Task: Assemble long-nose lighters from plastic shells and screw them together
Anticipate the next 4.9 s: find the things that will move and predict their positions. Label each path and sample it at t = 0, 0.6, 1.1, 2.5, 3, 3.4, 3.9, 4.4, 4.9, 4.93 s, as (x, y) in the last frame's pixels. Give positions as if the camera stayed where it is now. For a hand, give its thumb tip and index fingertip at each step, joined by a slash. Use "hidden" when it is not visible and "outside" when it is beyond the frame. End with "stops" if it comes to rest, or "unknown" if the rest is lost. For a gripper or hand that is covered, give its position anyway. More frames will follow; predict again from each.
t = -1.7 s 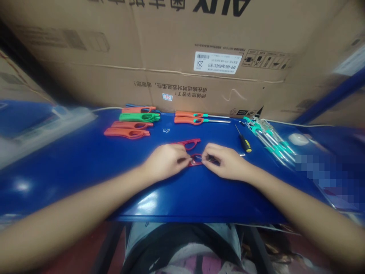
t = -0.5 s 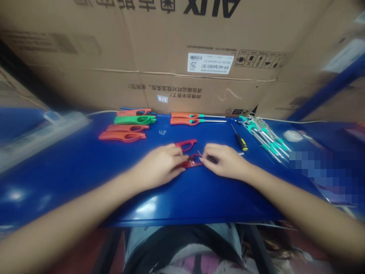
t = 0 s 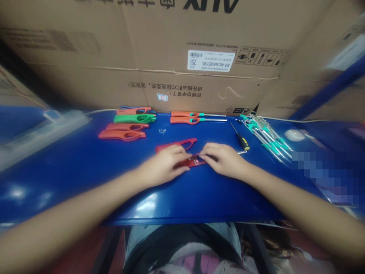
green plastic trigger: hidden hidden hidden hidden hidden (217, 141) (210, 144) (212, 143) stops
left hand: (188, 167)/(194, 158) (186, 166)/(197, 165) (185, 164)/(194, 164) (187, 172)/(193, 170) (187, 168)/(193, 167) (186, 167)/(192, 166) (185, 163)/(190, 164) (184, 162)/(190, 163) (184, 160)/(190, 161) (184, 160)/(190, 160)
right hand: (203, 157)/(200, 160) (205, 159)/(204, 163) (206, 164)/(202, 163) (239, 131)/(239, 125) (246, 132)/(244, 129) (222, 140)/(219, 139) (216, 142)/(214, 144) (216, 144)/(213, 141) (214, 143)/(217, 143) (214, 145)/(217, 145)

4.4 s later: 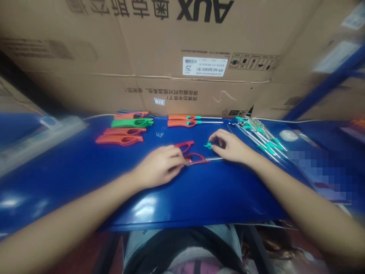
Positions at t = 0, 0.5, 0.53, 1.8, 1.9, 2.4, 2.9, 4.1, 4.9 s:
red lighter shell with metal nozzle: (190, 160) (190, 160) (190, 160) (186, 162) stops
green plastic trigger: (209, 145) (210, 148) (210, 148) (194, 159) stops
left hand: (182, 165)/(188, 166) (182, 163)/(188, 163) (181, 163)/(187, 163) (186, 166)/(189, 159) (186, 166)/(190, 158) (184, 166)/(189, 160) (185, 166)/(188, 159) (183, 162)/(191, 154) (182, 169)/(187, 162)
right hand: (213, 146)/(210, 143) (211, 145)/(214, 145) (211, 148)/(214, 147) (202, 160)/(201, 162) (201, 161)/(200, 162) (199, 163)/(201, 164) (200, 164)/(199, 165) (205, 165)/(204, 163) (249, 129)/(253, 122)

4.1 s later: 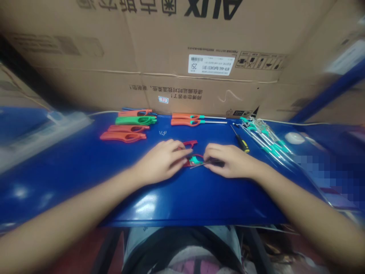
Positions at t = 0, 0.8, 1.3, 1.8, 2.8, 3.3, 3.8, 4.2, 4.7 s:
small white and metal igniter: hidden hidden hidden hidden (187, 159) (187, 152) (188, 154) (190, 159) (191, 162)
left hand: (186, 161)/(194, 153) (185, 168)/(190, 161) (184, 167)/(189, 162) (184, 166)/(189, 162) (191, 157)/(194, 153) (190, 154)/(189, 152) (191, 158)/(191, 154) (191, 165)/(192, 158) (192, 164)/(194, 163)
right hand: (208, 165)/(206, 163) (254, 130)/(258, 123) (257, 130)/(258, 128) unknown

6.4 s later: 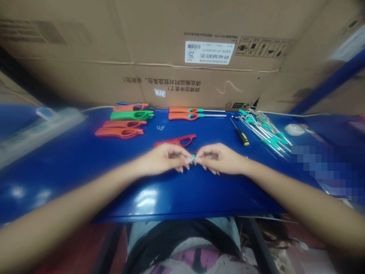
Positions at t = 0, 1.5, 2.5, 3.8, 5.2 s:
right hand: (194, 164)/(197, 165) (195, 160)/(197, 163) (196, 152)/(201, 156) stops

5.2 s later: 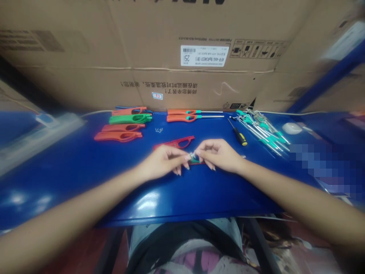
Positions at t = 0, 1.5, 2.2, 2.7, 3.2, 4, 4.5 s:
red lighter shell with metal nozzle: (192, 163) (184, 164) (181, 165) (182, 164) (182, 163) stops
small white and metal igniter: (192, 155) (183, 160) (182, 161) (182, 161) stops
left hand: (192, 158)/(191, 166) (179, 166)/(182, 164) (179, 165)/(179, 165) (178, 166)/(180, 165) (177, 165)/(180, 164) (167, 151)/(169, 150) (166, 149)/(170, 149)
right hand: (194, 152)/(199, 156) (196, 155)/(194, 157) (198, 171)/(184, 163) (199, 164)/(187, 159) (204, 158)/(193, 156) (201, 159)/(198, 160) (199, 161)/(197, 161)

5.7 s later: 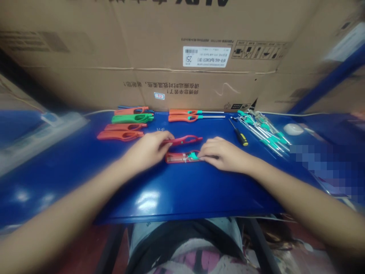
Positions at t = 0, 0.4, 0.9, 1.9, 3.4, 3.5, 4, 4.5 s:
red lighter shell with metal nozzle: (184, 158) (184, 158) (185, 160) (185, 161) (188, 156) (188, 156) (190, 150) (188, 157)
red lighter cover shell: (180, 142) (183, 145) (185, 156) (185, 157) (188, 153) (188, 153) (190, 147) (188, 154)
green plastic trigger: (193, 156) (194, 156) (194, 156) (194, 155) hidden hidden (202, 151) hidden
left hand: (171, 144)/(174, 143) (179, 145)/(179, 143) (181, 158)/(183, 154) (178, 163)/(181, 157) (180, 158)/(181, 159) (181, 158)/(181, 159) (183, 156)/(187, 143) (187, 163)/(186, 160)
right hand: (202, 159)/(200, 161) (206, 151)/(197, 145) (200, 161)/(193, 150) (199, 162)/(193, 153) (203, 158)/(199, 156) (203, 158)/(200, 156) (206, 146)/(205, 150) (201, 156)/(196, 154)

